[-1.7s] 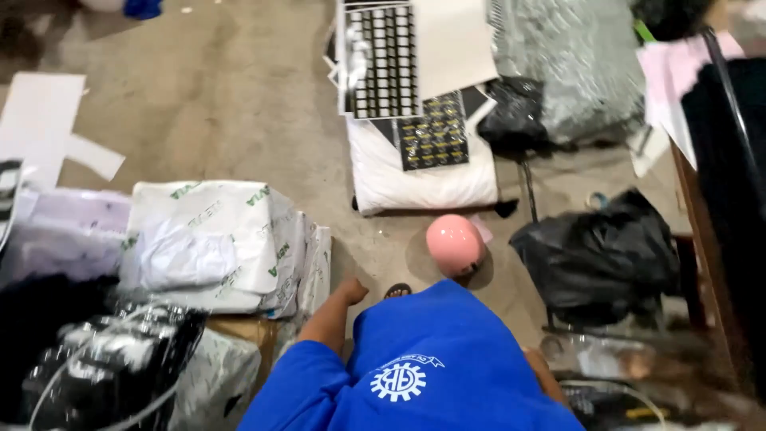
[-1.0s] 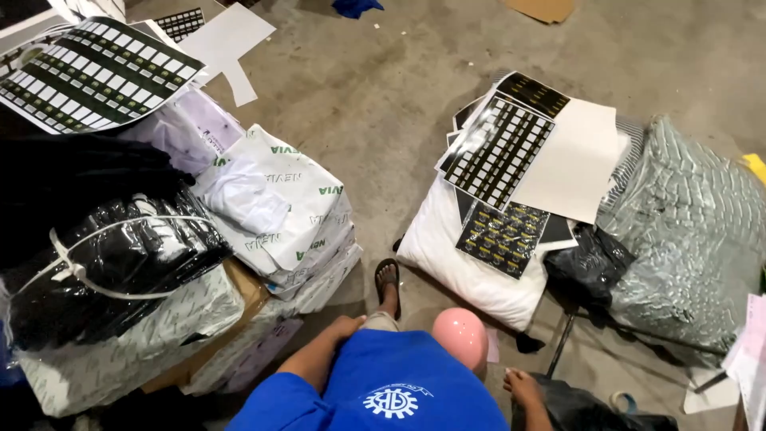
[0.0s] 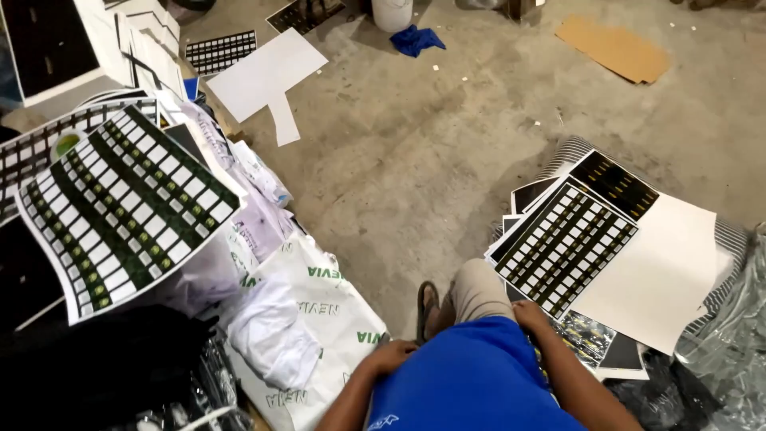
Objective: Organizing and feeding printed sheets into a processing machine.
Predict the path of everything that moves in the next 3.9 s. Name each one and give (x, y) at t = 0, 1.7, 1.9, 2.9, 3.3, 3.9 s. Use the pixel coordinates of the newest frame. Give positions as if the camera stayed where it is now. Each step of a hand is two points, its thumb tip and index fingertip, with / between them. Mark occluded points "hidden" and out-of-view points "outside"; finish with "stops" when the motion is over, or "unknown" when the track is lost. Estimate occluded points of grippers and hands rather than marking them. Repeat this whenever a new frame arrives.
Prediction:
right hand: (511, 306)/(507, 307) outside outside outside outside outside

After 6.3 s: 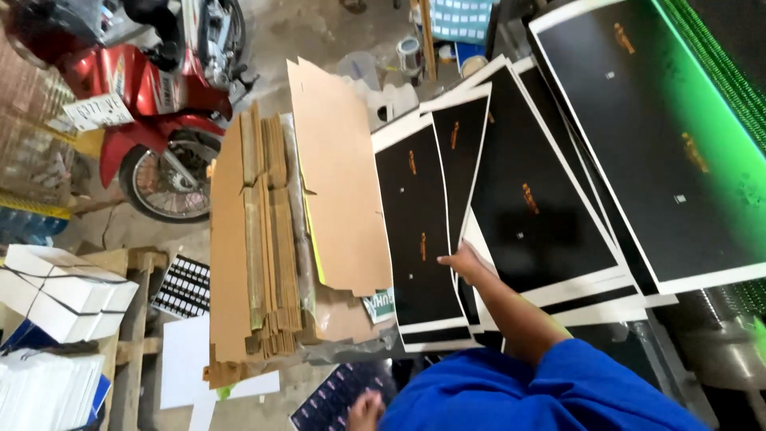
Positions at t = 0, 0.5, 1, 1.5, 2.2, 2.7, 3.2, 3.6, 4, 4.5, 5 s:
bunch of black printed sheets with white backs: (429, 215) (383, 218) (378, 239) (380, 232) (375, 238) (377, 232) (392, 233) (378, 242) (380, 232) (374, 244) (376, 234)
left hand: (379, 375)/(381, 375) (384, 261)/(370, 259) (376, 274)/(364, 262) (392, 259)/(377, 260) (378, 264)/(373, 267) (381, 265)/(374, 270) (399, 250)/(383, 257) (370, 252)/(367, 253) (380, 246)/(375, 256) (366, 256)/(361, 261) (372, 258)/(363, 260)
right hand: (442, 257)/(446, 248) (407, 307)/(405, 284) (446, 266)/(459, 259) (400, 297)/(396, 284) (470, 264)/(479, 254) (449, 262)/(462, 251) (406, 293)/(396, 273) (449, 259)/(464, 247) (397, 273)/(399, 267) (435, 261)/(441, 254) (470, 244)/(476, 235)

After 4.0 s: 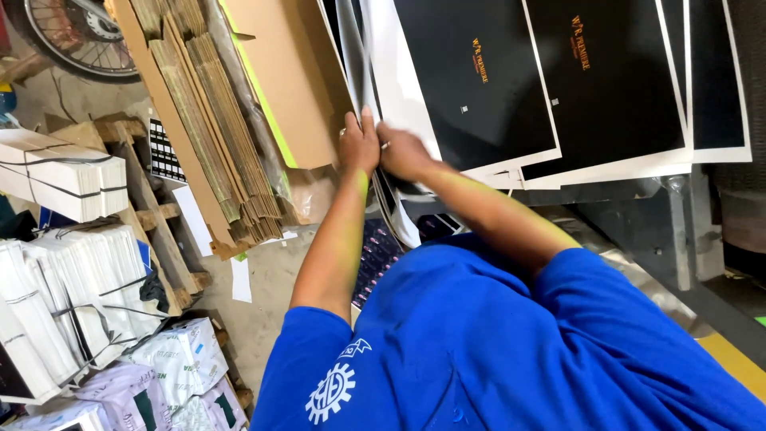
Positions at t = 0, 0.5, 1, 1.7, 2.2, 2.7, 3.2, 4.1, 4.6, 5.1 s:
bunch of black printed sheets with white backs: (361, 90) (357, 103) (358, 91) (362, 90) (357, 99) (337, 83) (353, 95) (364, 111) (359, 98) (361, 94)
left hand: (363, 113)/(359, 124) (349, 124)/(344, 129) (356, 128)/(345, 130) (359, 116)/(356, 127) (368, 111)/(356, 129) (342, 128)/(335, 128) (354, 126)/(350, 128) (358, 122)/(357, 130) (343, 113)/(346, 127) (347, 115)/(350, 131)
right hand: (389, 144)/(392, 135) (438, 116)/(446, 104) (485, 91)/(495, 75) (397, 129)/(390, 111) (390, 141)/(393, 137) (463, 110)/(457, 85) (421, 150)/(424, 136) (478, 72)/(496, 44) (465, 85)/(479, 66) (480, 63)/(497, 39)

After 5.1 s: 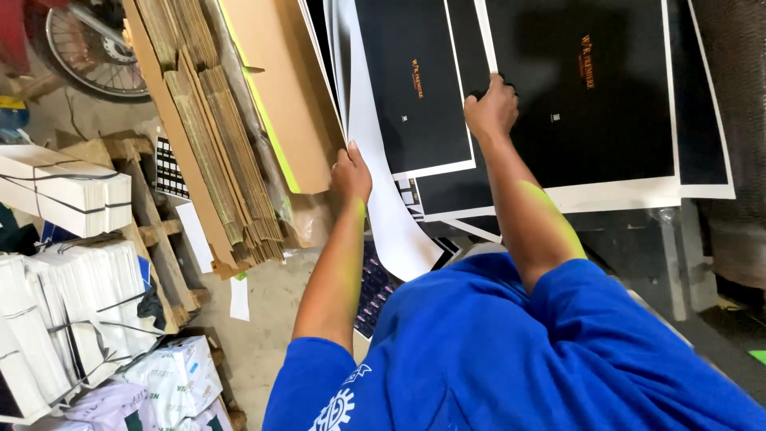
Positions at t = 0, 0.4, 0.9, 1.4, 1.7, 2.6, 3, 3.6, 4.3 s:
bunch of black printed sheets with white backs: (365, 126) (365, 122) (361, 124) (365, 123) (363, 124) (369, 111) (382, 91) (377, 85) (368, 112)
black sheet with grid of white and gold labels: (408, 195) (408, 195) (449, 92) (469, 52) (469, 85) stops
left hand: (352, 145)/(354, 160) (352, 146)/(354, 160) (349, 145)/(353, 160) (355, 143)/(357, 159) (351, 143)/(354, 159) (356, 138)/(360, 157) (387, 133)/(374, 136) (390, 153)/(375, 148) (365, 160)/(358, 164)
right hand: (478, 99)/(494, 77) (453, 98)/(455, 89) (460, 81)/(456, 89) (441, 98)/(442, 90) (456, 114)/(476, 92) (406, 145)/(412, 141) (400, 180)/(393, 163) (547, 189)/(556, 173) (481, 132)/(504, 114)

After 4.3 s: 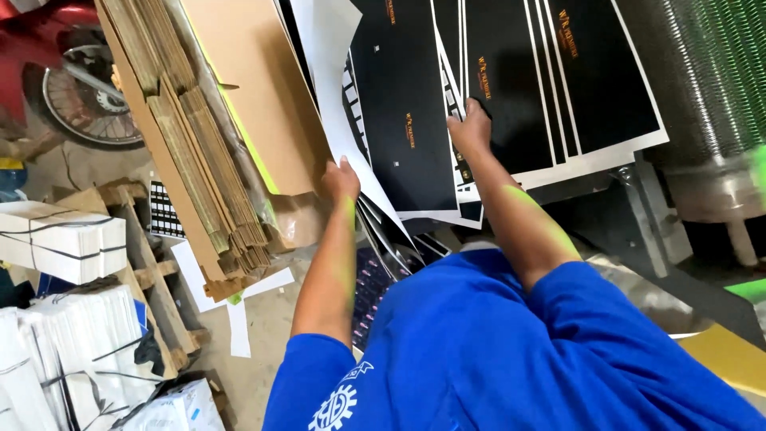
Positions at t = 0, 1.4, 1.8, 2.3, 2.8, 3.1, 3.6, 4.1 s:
bunch of black printed sheets with white backs: (341, 114) (337, 116) (338, 116) (344, 101) (340, 127) (342, 127) (349, 137) (355, 166)
black sheet with grid of white and gold labels: (452, 108) (452, 108) (452, 108) (452, 108) (452, 108) (378, 43) (390, 84) (512, 241)
left hand: (343, 158)/(338, 164) (342, 145)/(344, 163) (343, 144)/(345, 162) (349, 143)/(348, 161) (342, 155)/(338, 167) stops
right hand: (447, 118)/(466, 100) (410, 97)/(425, 82) (414, 98)/(432, 80) (368, 131)/(365, 120) (452, 113)/(461, 98) (446, 114)/(457, 101) (422, 168)/(419, 136) (476, 240)/(477, 209)

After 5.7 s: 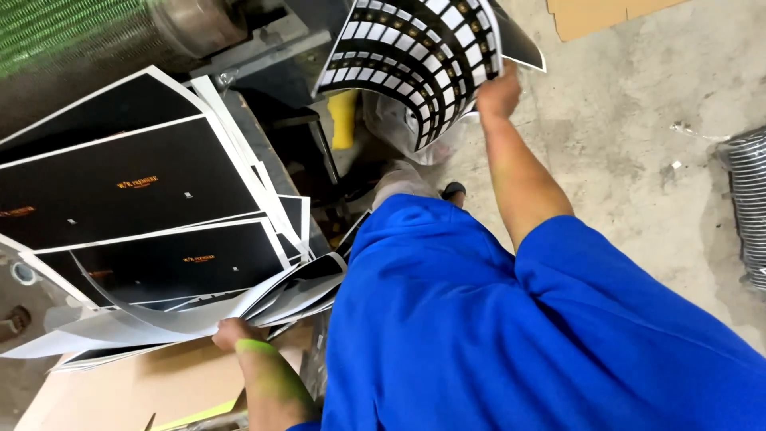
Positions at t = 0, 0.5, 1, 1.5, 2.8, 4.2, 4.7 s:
bunch of black printed sheets with white backs: (203, 317) (192, 317) (180, 331) (166, 330) (176, 330) (186, 321) (190, 318)
black sheet with grid of white and gold labels: (413, 62) (482, 36) (454, 6) (391, 21) (292, 44) stops
left hand: (218, 321)/(230, 319) (216, 323)/(221, 325) (212, 330)/(223, 330) (217, 325)/(225, 328) (196, 329)/(225, 325) (210, 323)/(213, 328) (212, 320)/(214, 330)
right hand: (496, 82)/(497, 54) (576, 47)/(567, 42) (545, 41)/(542, 22) (466, 62)/(478, 34) (204, 276)/(188, 273) (175, 205)/(145, 195) (208, 238)/(200, 227)

